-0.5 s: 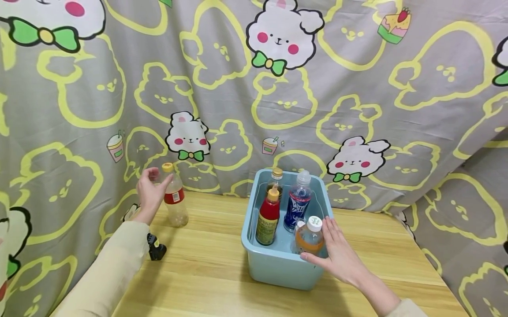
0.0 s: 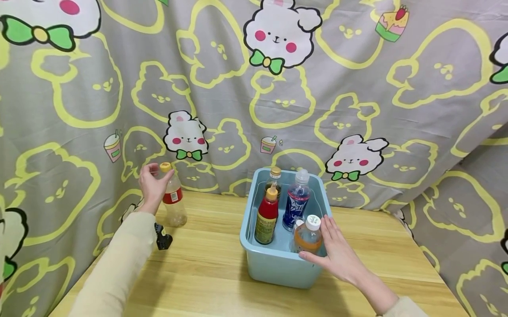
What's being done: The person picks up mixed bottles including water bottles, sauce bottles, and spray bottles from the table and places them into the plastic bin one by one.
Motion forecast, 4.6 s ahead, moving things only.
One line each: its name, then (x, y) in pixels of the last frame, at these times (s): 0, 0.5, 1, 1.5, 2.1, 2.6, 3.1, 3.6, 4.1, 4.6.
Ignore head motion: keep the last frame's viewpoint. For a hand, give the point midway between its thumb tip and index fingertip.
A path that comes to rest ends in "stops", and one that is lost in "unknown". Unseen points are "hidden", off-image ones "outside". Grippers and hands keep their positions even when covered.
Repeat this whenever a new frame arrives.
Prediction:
clear plastic bottle with yellow cap and red label: (172, 195) (172, 195) (172, 195) (176, 195) (186, 194) (201, 192) (215, 187) (237, 181) (257, 185) (264, 204)
left hand: (163, 168) (164, 168) (165, 168) (169, 165) (182, 162) (197, 158) (215, 149) (240, 142) (261, 148) (269, 167)

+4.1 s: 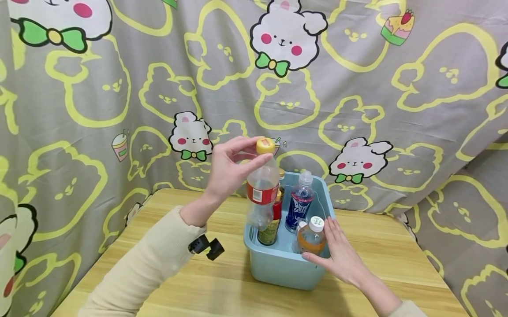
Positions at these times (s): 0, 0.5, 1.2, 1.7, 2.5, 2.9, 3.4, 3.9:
clear plastic bottle with yellow cap and red label: (263, 185) (269, 204) (271, 216) (272, 222) (271, 227) stops
left hand: (267, 149) (274, 168) (277, 186) (278, 195) (278, 201) stops

